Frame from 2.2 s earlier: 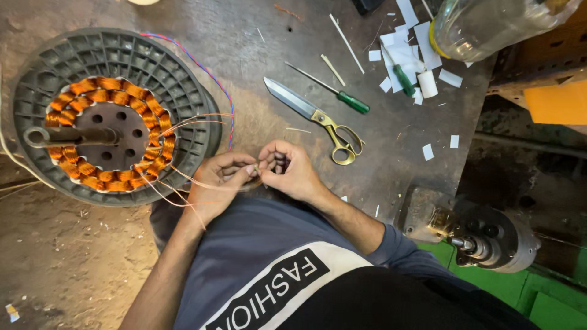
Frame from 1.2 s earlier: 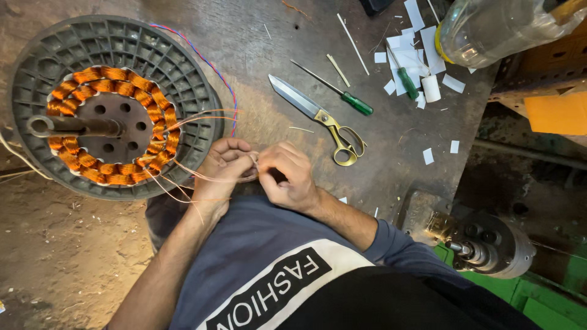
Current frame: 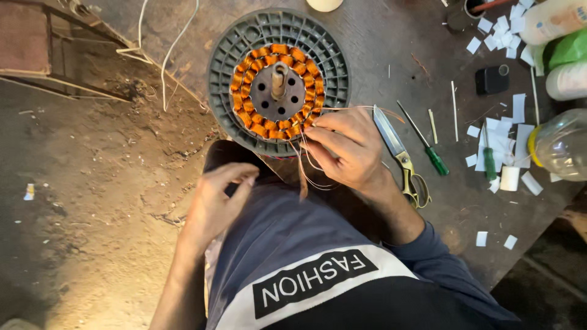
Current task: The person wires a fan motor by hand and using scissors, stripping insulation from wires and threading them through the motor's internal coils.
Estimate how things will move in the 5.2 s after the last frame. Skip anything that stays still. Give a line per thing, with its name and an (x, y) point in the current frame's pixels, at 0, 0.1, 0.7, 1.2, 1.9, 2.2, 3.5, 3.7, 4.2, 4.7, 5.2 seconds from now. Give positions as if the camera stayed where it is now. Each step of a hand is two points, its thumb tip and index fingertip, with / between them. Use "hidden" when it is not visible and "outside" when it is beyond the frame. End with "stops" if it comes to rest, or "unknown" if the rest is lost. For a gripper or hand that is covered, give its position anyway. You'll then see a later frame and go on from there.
thin cream insulation sleeve: hidden hidden hidden hidden (414, 138) (418, 144) (403, 137) (403, 128) (402, 121) (374, 122) (318, 129)
left hand: (252, 180)/(255, 169) (248, 175)/(251, 163) (327, 153)/(339, 133) (352, 155)/(357, 143) (368, 160)/(364, 159) (367, 160)/(365, 156) (368, 152)/(365, 126) (357, 153)/(352, 122) (339, 135)/(339, 126) (335, 126)/(338, 120) (321, 151)/(327, 133)
right hand: (305, 141)/(313, 132) (301, 140)/(306, 134) (340, 146)/(346, 143) (393, 156)/(392, 152) (424, 144)/(426, 139) (426, 151)/(431, 135) (396, 140)/(426, 121) (395, 130)/(432, 113) (393, 122)/(432, 101) (376, 122)/(431, 85) (362, 182)/(398, 161)

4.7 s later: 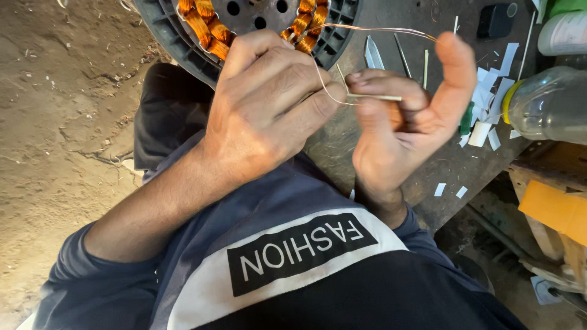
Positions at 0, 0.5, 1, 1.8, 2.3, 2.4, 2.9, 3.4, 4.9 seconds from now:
fan motor stator with copper coils: (253, 11) (253, 11) (269, 9) (264, 13) (258, 16) (250, 8) outside (255, 6) (255, 6)
thin cream insulation sleeve: (374, 96) (305, 98) (303, 91) hidden hidden hidden hidden hidden (333, 58)
thin cream insulation sleeve: (342, 77) (342, 77) (342, 77) (342, 77) (342, 77) (342, 77) (342, 77) hidden (382, 141)
left hand: (326, 96)/(334, 89) (305, 129)/(320, 106) (313, 100)/(288, 100) (287, 124)/(294, 83) (266, 102)/(272, 81) (271, 99)/(273, 77) (275, 104)/(293, 91) (341, 157)/(353, 148) (367, 142)/(371, 131)
right hand: (369, 96)/(447, 58) (350, 173)/(415, 158) (305, 200)/(349, 197) (299, 95)/(309, 77) (294, 97)/(303, 83) (297, 97)/(309, 82) (393, 105)/(388, 102) (334, 78)/(339, 74) (415, 155)/(417, 133)

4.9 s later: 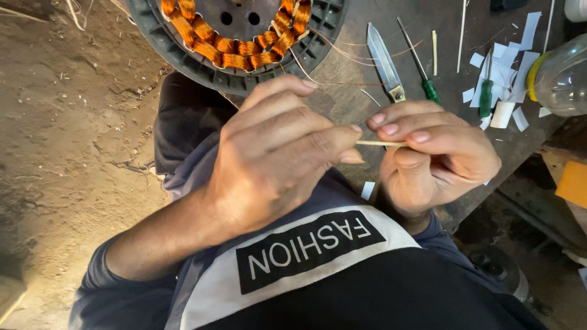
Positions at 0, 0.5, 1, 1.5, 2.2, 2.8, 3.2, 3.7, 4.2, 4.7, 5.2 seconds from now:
fan motor stator with copper coils: (237, 15) (237, 15) (237, 15) (237, 15) (237, 15) (249, 17) (257, 25) (253, 19) (237, 3) outside outside
short green-handled screwdriver: (487, 86) (487, 86) (487, 86) (487, 86) (487, 86) (487, 86) (487, 86) (487, 86) (487, 86) (487, 86) (517, 88)
thin cream insulation sleeve: (382, 143) (402, 130) (372, 117) (364, 108) (296, 98) (286, 105) hidden hidden hidden hidden hidden
left hand: (356, 149)/(357, 139) (338, 130)/(337, 119) (312, 111)/(321, 94) (300, 105)/(317, 85) (302, 115)/(305, 108) (303, 103)/(289, 93) (273, 109)/(272, 73) (276, 78)/(278, 66) (269, 65)/(268, 60) (243, 58)/(245, 59) (267, 46)/(262, 42)
right hand: (412, 160)/(415, 136) (398, 129)/(401, 121) (363, 114)/(379, 108) (353, 103)/(367, 100) (330, 155)/(331, 151) (286, 194)/(300, 161) (282, 114)/(322, 43) (397, 116)/(410, 96) (365, 105)/(376, 82) (431, 77)/(438, 64) (515, 99)/(534, 90)

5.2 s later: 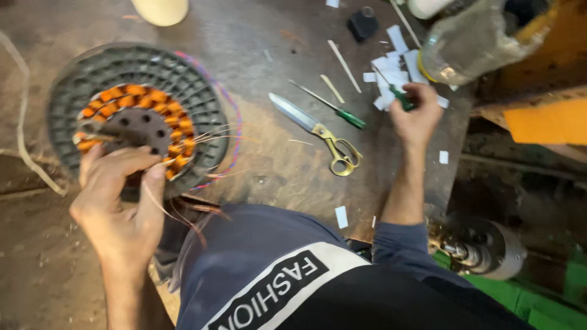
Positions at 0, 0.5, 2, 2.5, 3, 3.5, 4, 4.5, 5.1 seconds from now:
fan motor stator with copper coils: (135, 135) (161, 142) (164, 137) (165, 136) (169, 137) (167, 136) (167, 133) (162, 129) (143, 146)
short green-handled screwdriver: (394, 90) (357, 153) (230, 136) (221, 170) (191, 147) (200, 137) (195, 134) (174, 156) (358, 88)
left hand: (156, 166)/(151, 166) (170, 180)/(162, 176) (174, 175)/(161, 172) (172, 181)/(167, 170) (172, 180)/(168, 175) (169, 180)/(163, 174) (170, 174)/(163, 169) (166, 177)/(161, 166) (148, 182)/(143, 176)
right hand: (396, 98)/(403, 87) (375, 155)/(366, 137) (232, 146)/(222, 113) (209, 174)/(208, 168) (197, 153)/(183, 129) (200, 148)/(205, 117) (196, 141)/(196, 113) (183, 159)/(170, 136) (319, 113)/(331, 90)

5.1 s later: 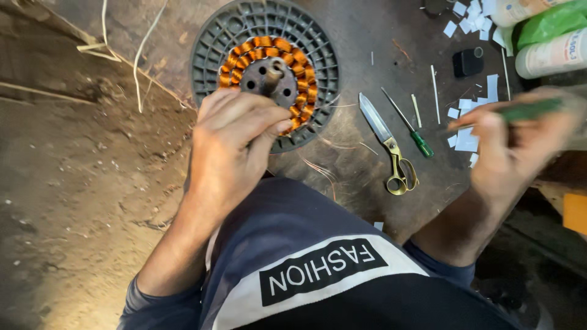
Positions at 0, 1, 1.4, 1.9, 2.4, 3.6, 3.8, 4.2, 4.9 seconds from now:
fan motor stator with copper coils: (269, 85) (274, 92) (256, 77) stops
short green-handled screwdriver: (509, 114) (431, 147) stops
twisted red and blue wire: hidden (299, 195) (299, 195) (299, 195) (286, 177) (251, 160) (257, 156) (263, 152) (238, 219)
left hand: (284, 123)/(285, 116) (271, 175)/(289, 140) (312, 142)/(346, 127) (239, 146)/(261, 145) (265, 199)/(263, 183) (213, 188)/(212, 181) (212, 186)/(213, 178) (216, 186)/(216, 176) (227, 203)/(226, 194)
right hand: (442, 121)/(466, 105) (315, 152)/(313, 147) (378, 173)/(374, 175) (401, 150)/(402, 138) (295, 174)/(294, 166) (324, 205)/(295, 195) (335, 215)/(311, 198) (330, 212)/(313, 198) (258, 221)/(250, 209)

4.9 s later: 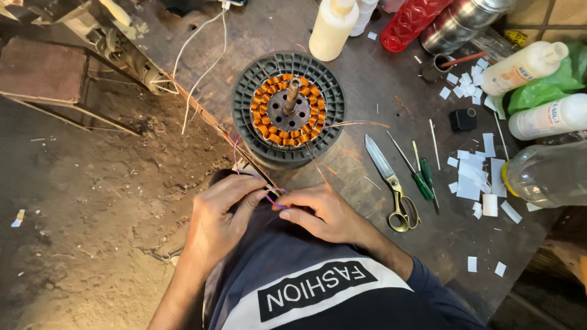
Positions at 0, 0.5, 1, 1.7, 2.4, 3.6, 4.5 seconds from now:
fan motor stator with copper coils: (288, 110) (288, 110) (296, 117) (298, 120) (276, 123) stops
brass-handled scissors: (393, 183) (393, 183) (393, 183) (393, 183) (393, 183) (400, 187) (280, 207)
twisted red and blue wire: (273, 201) (376, 157) (297, 172) (297, 173) (240, 276) (180, 182) (188, 206)
left hand: (263, 193)/(264, 185) (349, 162)/(350, 157) (297, 89)/(287, 82) (290, 84)/(291, 80) (227, 257)/(242, 242) (188, 195)/(191, 185) (185, 226)/(192, 211)
right hand: (285, 215)/(278, 206) (401, 159)/(389, 150) (318, 109)/(301, 99) (332, 115)/(300, 105) (273, 272)/(270, 275) (403, 217)/(406, 201) (306, 214)/(298, 211)

